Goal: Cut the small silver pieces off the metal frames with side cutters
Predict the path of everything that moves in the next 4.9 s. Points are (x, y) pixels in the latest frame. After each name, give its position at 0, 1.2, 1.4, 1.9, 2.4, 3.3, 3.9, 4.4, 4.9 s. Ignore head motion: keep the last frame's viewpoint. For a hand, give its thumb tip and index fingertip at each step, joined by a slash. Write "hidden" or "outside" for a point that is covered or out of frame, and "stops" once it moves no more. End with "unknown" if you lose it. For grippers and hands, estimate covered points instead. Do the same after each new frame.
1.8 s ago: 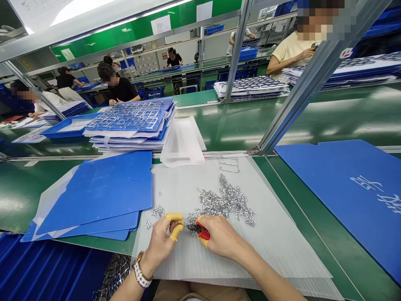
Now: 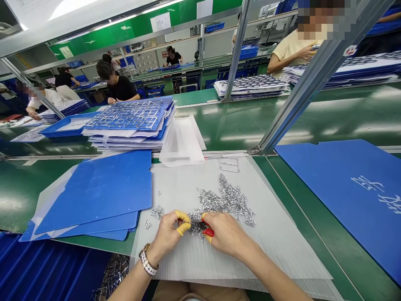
red-handled side cutters: (205, 228) (164, 204) (170, 209) (171, 209) (176, 204) (178, 205) (186, 205) (193, 206) (189, 202)
small silver piece: hidden hidden (158, 212) (163, 210) (168, 210) (169, 213) (174, 211) (177, 217) (178, 211)
left hand: (189, 223)/(189, 224) (157, 217)/(156, 216) (157, 216)/(158, 216) (159, 212)/(161, 212) (164, 215)/(170, 213) (167, 212)/(169, 214) (173, 212)/(172, 216) (178, 216)/(176, 222) (178, 215)/(181, 215)
right hand: (211, 229)/(211, 231) (168, 207)/(161, 205) (175, 210)/(168, 207) (170, 214)/(167, 210) (168, 211)/(170, 208) (173, 210)/(171, 202) (179, 211)/(177, 199) (188, 212)/(184, 205) (180, 210)/(180, 205)

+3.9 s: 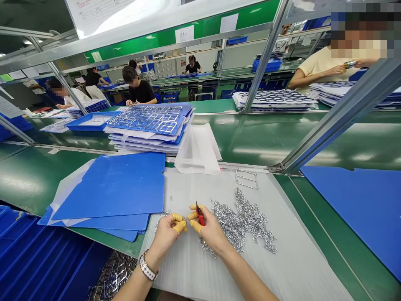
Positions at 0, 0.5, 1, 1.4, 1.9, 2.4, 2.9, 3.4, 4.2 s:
red-handled side cutters: (200, 216) (209, 218) (204, 213) (205, 213) (203, 216) (208, 233) (207, 235) (208, 235) (189, 211)
small silver piece: (187, 220) (191, 227) (193, 221) (189, 222) (190, 225) (195, 226) (195, 228) (195, 228) hidden
left hand: (187, 221)/(185, 225) (192, 227)/(189, 232) (192, 226)/(195, 226) (188, 225)/(190, 228) (189, 227)/(190, 231) (191, 227)/(197, 226) (190, 229)/(197, 228) (190, 230)/(196, 231) (159, 218)/(163, 215)
right hand: (192, 221)/(191, 208) (203, 224)/(198, 216) (195, 220)/(195, 214) (196, 219)/(196, 214) (199, 223)/(196, 216) (214, 237)/(208, 229) (214, 238)/(208, 232) (217, 239)/(211, 236) (190, 215)/(186, 211)

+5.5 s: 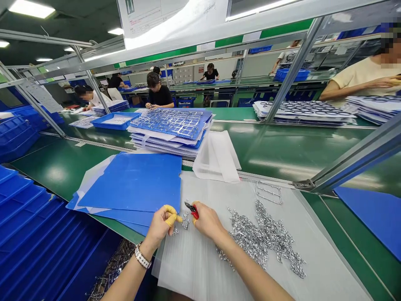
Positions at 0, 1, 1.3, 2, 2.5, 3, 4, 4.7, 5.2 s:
red-handled side cutters: (193, 210) (200, 218) (205, 213) (212, 219) (214, 223) (218, 237) (225, 240) (232, 244) (232, 246)
small silver piece: (178, 217) (175, 213) (176, 215) (200, 220) (202, 224) (207, 230) (211, 234) (221, 236) (221, 237)
left hand: (177, 212)/(175, 214) (173, 212)/(173, 209) (173, 210)/(176, 209) (201, 221)/(197, 219) (205, 225)/(201, 223) (203, 228)/(204, 229) (208, 232)/(208, 234) (220, 236)/(222, 237) (219, 239)/(221, 239)
right hand: (195, 215)/(193, 210) (207, 222)/(199, 219) (209, 219)/(201, 212) (201, 219)/(202, 210) (204, 224)/(204, 215) (223, 242)/(217, 236) (233, 245)/(225, 237) (238, 249)/(232, 241) (239, 252)/(233, 246)

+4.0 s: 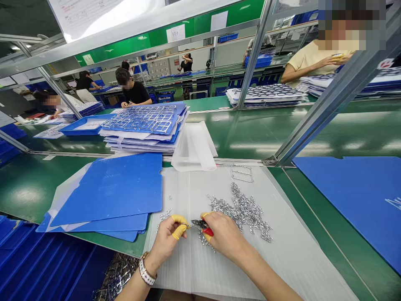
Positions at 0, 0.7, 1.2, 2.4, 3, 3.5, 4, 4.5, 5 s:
red-handled side cutters: (204, 227) (210, 229) (211, 230) (167, 210) (184, 209) hidden hidden hidden (201, 214)
small silver piece: (189, 225) (199, 224) (199, 225) hidden hidden hidden hidden hidden hidden
small silver piece: hidden hidden hidden hidden (167, 221) hidden hidden (176, 220) (190, 218)
left hand: (186, 224)/(187, 225) (198, 225)/(200, 225) (197, 227)/(199, 227) (162, 217)/(166, 218) (159, 218)/(164, 214) (171, 221)/(171, 214) unknown
right hand: (211, 230)/(203, 224) (216, 233)/(210, 226) (217, 235)/(211, 230) (175, 209)/(169, 209) (178, 214)/(175, 210) unknown

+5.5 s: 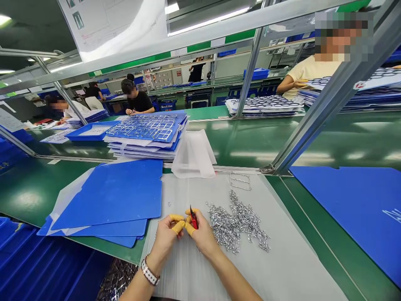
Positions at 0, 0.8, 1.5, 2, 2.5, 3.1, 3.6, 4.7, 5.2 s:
red-handled side cutters: (193, 219) (202, 224) (209, 236) (209, 237) (214, 235) (210, 235) (209, 235) (205, 224) (169, 197)
small silver piece: (185, 222) (186, 223) (195, 231) (196, 231) (198, 231) (196, 228) (198, 229) hidden hidden
left hand: (186, 221)/(184, 220) (187, 223)/(186, 222) (192, 228)/(194, 232) (192, 232)/(194, 235) (194, 230)/(196, 232) (193, 229)/(194, 226) (195, 230)/(197, 230) (178, 227)/(183, 224) (164, 221)/(169, 225)
right hand: (186, 223)/(186, 213) (201, 228)/(199, 225) (214, 237)/(209, 235) (217, 239)/(212, 239) (221, 238)/(218, 238) (216, 237)/(212, 235) (213, 238)/(209, 235) (206, 227)/(202, 222) (171, 202)/(172, 200)

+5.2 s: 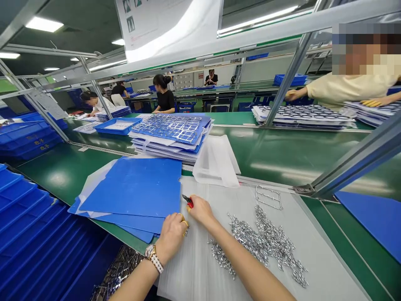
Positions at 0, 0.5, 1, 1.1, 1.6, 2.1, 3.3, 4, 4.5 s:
red-handled side cutters: (189, 201) (190, 197) (218, 217) (218, 219) (211, 223) (220, 226) (219, 228) (235, 245) (235, 248)
small silver piece: hidden hidden (185, 230) (183, 228) (205, 228) (208, 228) (208, 227) (222, 235) (222, 237)
left hand: (183, 224)/(187, 229) (183, 221)/(187, 222) (183, 222)/(187, 222) (183, 220)/(186, 219) (203, 228)/(204, 226) (207, 226)/(203, 224) (210, 227)/(207, 228) (221, 234)/(220, 233) (221, 237)/(224, 236)
right hand: (191, 206)/(191, 204) (193, 203)/(191, 200) (214, 220)/(211, 214) (214, 223)/(211, 218) (209, 229)/(205, 213) (212, 226)/(212, 211) (210, 228)/(211, 213) (238, 250)/(232, 242) (240, 252)/(232, 246)

